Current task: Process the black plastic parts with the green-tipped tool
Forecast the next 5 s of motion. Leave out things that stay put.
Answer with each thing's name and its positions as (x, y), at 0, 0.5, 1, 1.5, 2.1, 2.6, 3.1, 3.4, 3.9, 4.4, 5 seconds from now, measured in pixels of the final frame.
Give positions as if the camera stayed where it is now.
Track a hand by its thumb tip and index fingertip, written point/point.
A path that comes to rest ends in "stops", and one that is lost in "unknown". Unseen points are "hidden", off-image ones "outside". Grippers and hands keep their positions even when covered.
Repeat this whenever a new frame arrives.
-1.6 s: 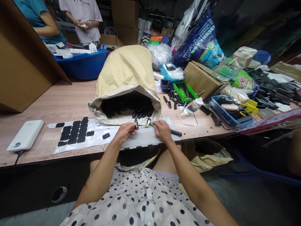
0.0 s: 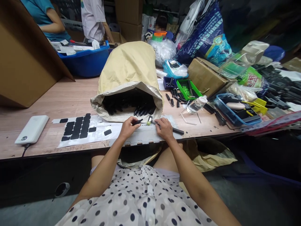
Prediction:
small green-tipped mallet with black handle: (164, 127) (164, 127) (164, 127) (156, 136) (155, 138) (156, 137) (162, 133) (166, 126) stops
slim black plastic part: (137, 122) (138, 124) (138, 128) (138, 129) (138, 128) (139, 128) (138, 129) (138, 128) (143, 136) hidden hidden
left hand: (140, 125)/(138, 122) (140, 126)/(138, 123) (139, 130)/(139, 127) (139, 130)/(140, 128) (139, 130)/(140, 127) (139, 130)/(140, 128) (139, 130)/(140, 128) (139, 130)/(140, 128) (143, 139)/(145, 138) (141, 152)/(142, 151) (136, 111)/(136, 110)
right hand: (157, 124)/(153, 121) (156, 124)/(153, 121) (157, 123)/(154, 121) (150, 130)/(145, 126) (148, 133)/(142, 128) (149, 131)/(142, 127) (154, 127)/(149, 123) (158, 123)/(154, 121) stops

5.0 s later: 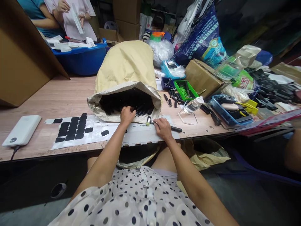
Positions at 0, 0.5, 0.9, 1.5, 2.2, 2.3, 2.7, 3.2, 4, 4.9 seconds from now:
small green-tipped mallet with black handle: (163, 126) (163, 126) (163, 126) (153, 136) (158, 134) (162, 130) (169, 122) stops
slim black plastic part: (132, 110) (137, 126) (137, 129) (137, 128) (137, 128) (138, 129) (138, 127) (136, 150) hidden hidden
thin bent whitish strip: (183, 122) (183, 122) (183, 122) (183, 122) (183, 122) (183, 122) (183, 122) hidden hidden (216, 127)
left hand: (134, 111)/(133, 110) (136, 127)/(137, 126) (136, 131)/(136, 128) (136, 130)/(137, 128) (136, 130)/(137, 128) (137, 131)/(136, 128) (136, 128)/(136, 128) (136, 150)/(138, 147) (141, 132)/(142, 133) (141, 133)/(143, 134)
right hand: (155, 123)/(152, 121) (155, 123)/(152, 121) (155, 123)/(152, 121) (146, 130)/(140, 125) (151, 128)/(146, 123) (156, 125)/(151, 120) (162, 122)/(157, 121) (161, 122)/(157, 120) (164, 122)/(159, 119) (216, 132)/(212, 130)

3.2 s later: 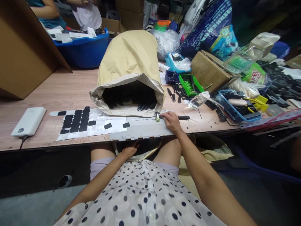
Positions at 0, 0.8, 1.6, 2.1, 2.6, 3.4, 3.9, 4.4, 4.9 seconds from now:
small green-tipped mallet with black handle: (171, 117) (171, 117) (171, 117) (171, 117) (172, 118) (172, 118) (174, 124) (153, 133) (153, 134)
slim black plastic part: hidden hidden hidden hidden hidden (134, 104) (139, 124) stops
left hand: (138, 145)/(140, 142) (143, 127)/(144, 128) (143, 127)/(145, 129) (143, 129)/(145, 130) (143, 131)/(145, 132) (134, 106)/(136, 103) (137, 127)/(137, 125) stops
right hand: (163, 117)/(159, 115) (166, 118)/(161, 114) (221, 128)/(216, 126) unknown

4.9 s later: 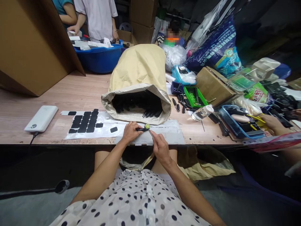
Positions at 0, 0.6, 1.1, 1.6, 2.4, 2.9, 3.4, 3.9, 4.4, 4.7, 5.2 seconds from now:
small green-tipped mallet with black handle: (158, 141) (171, 132) (171, 132) (172, 132) (169, 132) (170, 131) (158, 139) (156, 140) (161, 139) (166, 131) (165, 131)
slim black plastic part: (142, 129) (143, 129) (143, 156) hidden hidden hidden hidden hidden hidden hidden hidden
slim black plastic part: hidden hidden hidden hidden (142, 114) (140, 130) (141, 129) (141, 129) (141, 129) (141, 129) (145, 156)
left hand: (141, 131)/(143, 129) (142, 131)/(142, 130) (142, 158)/(144, 156) (148, 162)/(149, 163) (140, 115)/(141, 116) (140, 131)/(141, 128) (141, 131)/(142, 129) (141, 131)/(142, 129) (141, 131)/(142, 129) (140, 131)/(141, 129) (144, 156)/(145, 153)
right hand: (154, 138)/(148, 130) (166, 127)/(163, 124) (166, 128)/(164, 126) (166, 128)/(164, 126) (164, 128)/(162, 126) (164, 127)/(162, 126) (154, 135)/(150, 128) (151, 136)/(146, 127) (157, 133)/(152, 126) (160, 127)/(156, 124) (159, 128)/(156, 124)

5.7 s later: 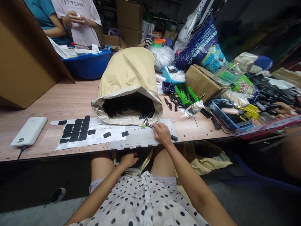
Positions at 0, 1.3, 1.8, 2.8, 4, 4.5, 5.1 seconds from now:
small green-tipped mallet with black handle: (159, 131) (160, 131) (149, 139) (162, 130) stops
right hand: (154, 128)/(150, 125) (155, 128)/(150, 124) (144, 136)/(139, 129) (157, 127)/(153, 124) stops

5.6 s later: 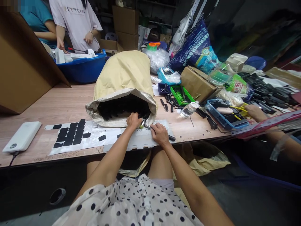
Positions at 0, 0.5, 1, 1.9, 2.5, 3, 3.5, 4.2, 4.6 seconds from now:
small green-tipped mallet with black handle: (158, 132) (158, 131) (149, 141) (150, 142) (159, 133) stops
slim black plastic part: (141, 117) (131, 135) (131, 134) (132, 134) (132, 134) (132, 159) hidden hidden hidden
handful of black plastic parts: hidden hidden hidden hidden hidden hidden hidden (111, 107) (119, 113)
left hand: (139, 119)/(140, 117) (129, 138)/(131, 135) (131, 136)/(131, 134) (130, 136)/(132, 134) (130, 136)/(131, 133) (134, 161)/(135, 160) unknown
right hand: (152, 129)/(149, 126) (152, 128)/(150, 126) (144, 136)/(140, 131) (145, 138)/(139, 132) (153, 130)/(150, 127) stops

